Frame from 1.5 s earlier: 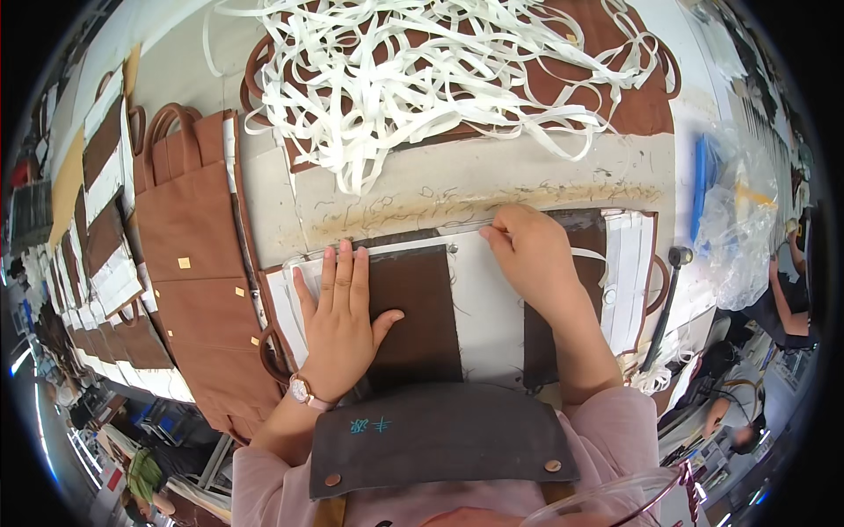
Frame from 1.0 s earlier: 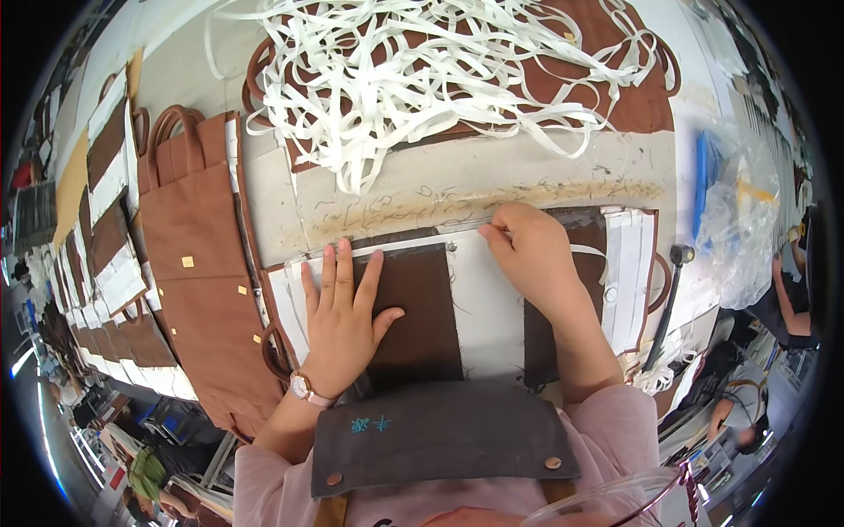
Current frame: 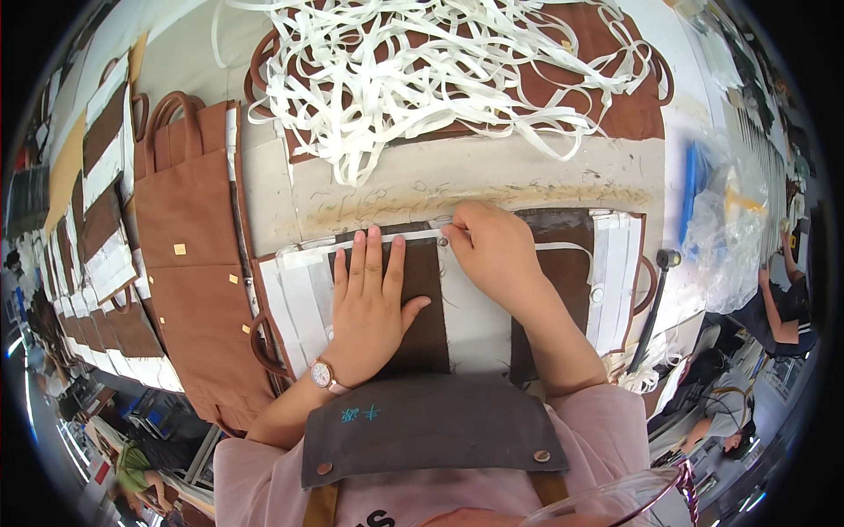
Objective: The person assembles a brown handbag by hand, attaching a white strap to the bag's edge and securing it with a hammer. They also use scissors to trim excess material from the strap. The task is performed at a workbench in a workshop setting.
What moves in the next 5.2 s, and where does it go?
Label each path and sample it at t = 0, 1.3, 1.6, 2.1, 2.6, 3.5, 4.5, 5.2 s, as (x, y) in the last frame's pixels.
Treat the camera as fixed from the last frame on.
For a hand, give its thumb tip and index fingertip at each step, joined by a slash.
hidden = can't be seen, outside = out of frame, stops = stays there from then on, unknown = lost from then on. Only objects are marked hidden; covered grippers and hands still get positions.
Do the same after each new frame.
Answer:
white strap strip: (440, 233) (484, 227) (490, 224) (492, 224) (486, 224) (490, 231) (489, 227) (491, 220)
left hand: (421, 301)/(395, 238) (442, 290)/(441, 220) (498, 287)/(518, 226) (506, 285)/(511, 224) (503, 282)/(500, 232) (502, 284)/(519, 225) (499, 275)/(509, 225) (525, 265)/(542, 219)
right hand: (447, 227)/(463, 230) (538, 218)/(551, 223) (535, 218)/(549, 223) (568, 238)/(579, 226) (553, 271)/(550, 272) (573, 215)/(583, 227) (574, 216)/(584, 227) (569, 215)/(579, 222)

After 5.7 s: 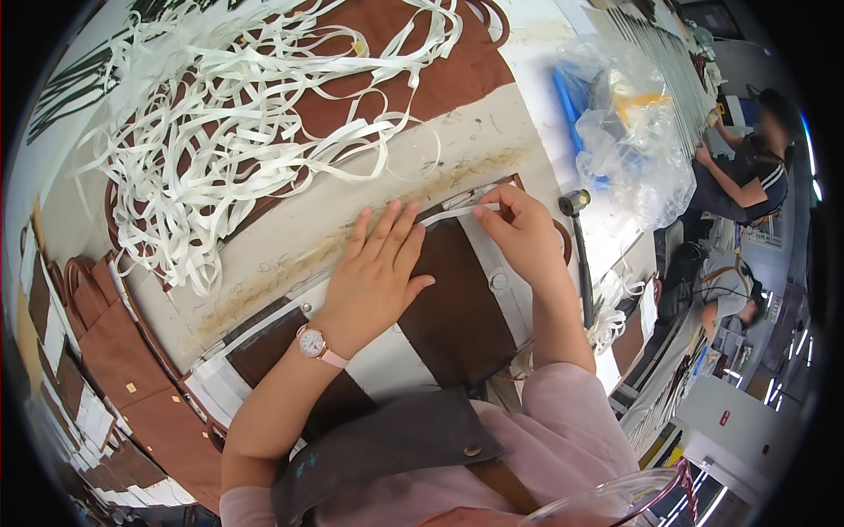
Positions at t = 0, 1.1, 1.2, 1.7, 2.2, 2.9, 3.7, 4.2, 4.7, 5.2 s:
white strap strip: (361, 260) (362, 260) (364, 260) (361, 261) (349, 262) (301, 294) (278, 310) stops
left hand: (427, 281)/(418, 228) (447, 255)/(459, 208) (448, 255)/(461, 208) (445, 253)/(458, 206) (452, 257)/(457, 205) (286, 392)/(235, 359) (264, 381)/(225, 353) (268, 374)/(226, 346) (269, 380)/(233, 348) (262, 383)/(231, 350)
right hand: (474, 214)/(483, 212) (487, 229)/(490, 208) (481, 234)/(485, 206) (468, 231)/(477, 197) (480, 223)/(477, 192) (368, 279)/(353, 249) (247, 329)/(236, 319) (237, 326)/(229, 325) (249, 327)/(237, 325) (252, 335)/(231, 332)

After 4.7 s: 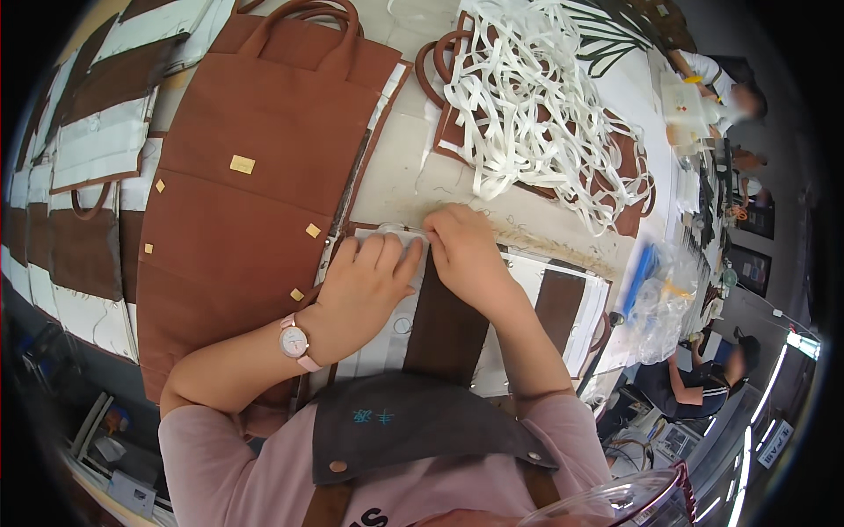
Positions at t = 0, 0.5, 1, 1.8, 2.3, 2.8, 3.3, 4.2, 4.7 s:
left hand: (404, 292)/(419, 243) (401, 290)/(415, 242) (396, 292)/(406, 241) (383, 291)/(385, 240) (372, 291)/(371, 248) (368, 298)/(373, 256) (368, 297)/(376, 252) (354, 282)/(374, 237) (344, 285)/(358, 246)
right hand: (435, 239)/(430, 229) (427, 247)/(423, 229) (422, 242)/(419, 232) (398, 241)/(392, 228) (396, 243)/(388, 227) (385, 239)/(378, 223) (387, 231)/(382, 219) (400, 249)/(390, 232) (399, 250)/(379, 228)

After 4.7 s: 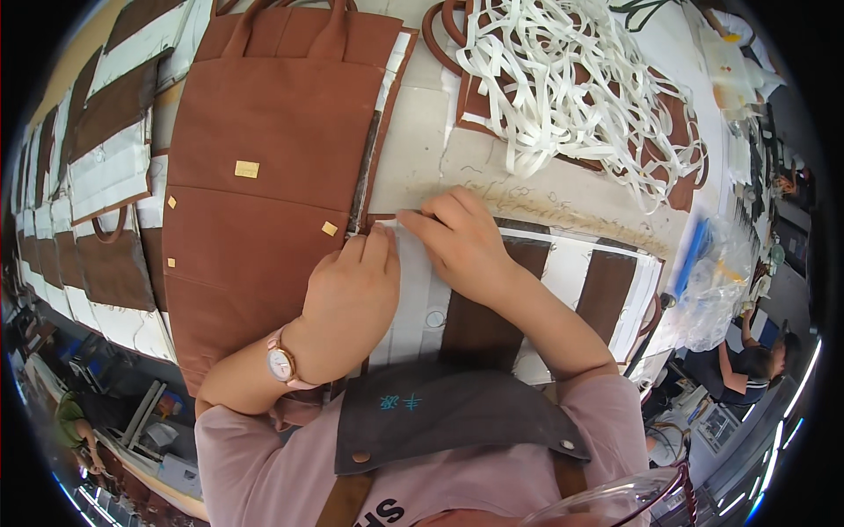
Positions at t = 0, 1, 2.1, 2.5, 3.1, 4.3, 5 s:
left hand: (372, 277)/(384, 235) (382, 271)/(406, 226) (377, 270)/(395, 225) (381, 257)/(401, 216) (367, 268)/(400, 222) (409, 275)/(423, 226) (398, 273)/(416, 226)
right hand: (430, 235)/(405, 215) (434, 233)/(425, 215) (435, 253)/(422, 227) (429, 247)/(420, 228) (428, 249)/(414, 222) (448, 238)/(440, 220) (456, 259)/(451, 244)

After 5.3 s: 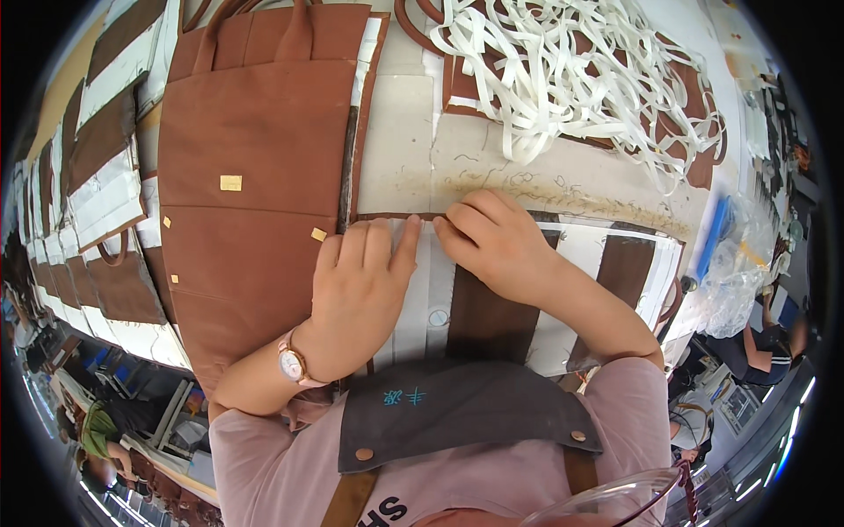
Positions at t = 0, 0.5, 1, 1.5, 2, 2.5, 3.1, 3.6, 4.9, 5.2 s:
white strap strip: (559, 227) (559, 227) (559, 227) (559, 227) (559, 227) (559, 227) (559, 227) (559, 227) (572, 234) (574, 237)
small scissors (thread snips): hidden hidden hidden hidden hidden hidden hidden (633, 435) hidden (460, 302)
left hand: (399, 270)/(412, 220) (408, 271)/(409, 233) (383, 399)/(394, 387) (379, 381)/(374, 357) (400, 372)/(392, 343) (429, 381)/(436, 354) (391, 390)/(402, 368) (395, 218)/(409, 193) (422, 245)/(414, 246) (423, 249)/(415, 250)
right hand: (460, 247)/(444, 230) (497, 232)/(491, 197) (465, 344)/(459, 328) (419, 365)/(408, 338) (380, 356)/(389, 325) (589, 379)/(588, 371) (639, 363)/(643, 365) (641, 439)/(650, 417) unknown

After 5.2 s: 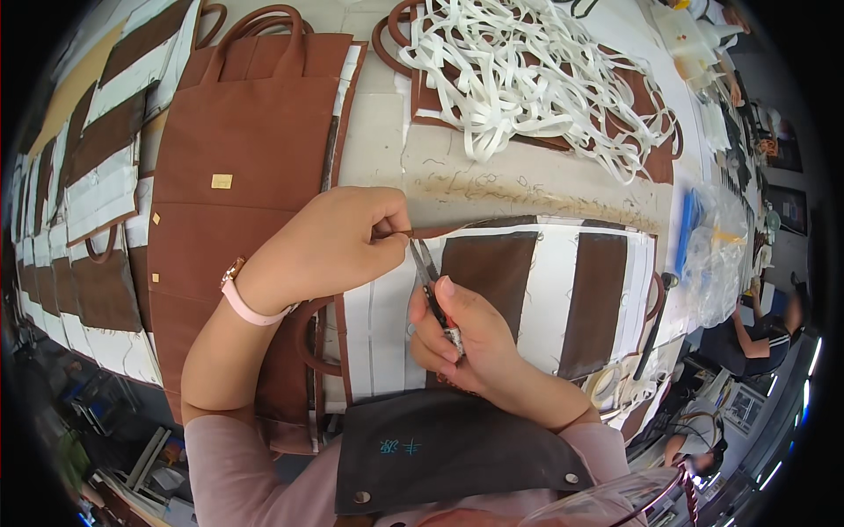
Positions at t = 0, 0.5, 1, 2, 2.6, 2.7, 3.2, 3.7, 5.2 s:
small scissors (thread snips): (434, 290) (437, 289) (457, 328) (455, 323) (445, 318) (444, 318) (444, 315) (446, 323) (448, 321)
left hand: (395, 241)/(388, 243) (399, 242)/(389, 245) (404, 283)/(408, 274) (404, 284)/(408, 277) (405, 282)/(408, 274) (406, 282)/(407, 273) (412, 280)/(413, 273) (412, 278)/(410, 273) (413, 273)/(408, 270)
right hand: (450, 276)/(418, 321) (444, 280)/(417, 318) (448, 349)/(444, 358) (474, 313)/(447, 364) (456, 312)/(431, 344) (454, 312)/(435, 343) (457, 309)/(437, 342) (459, 312)/(437, 349) (464, 308)/(431, 343)

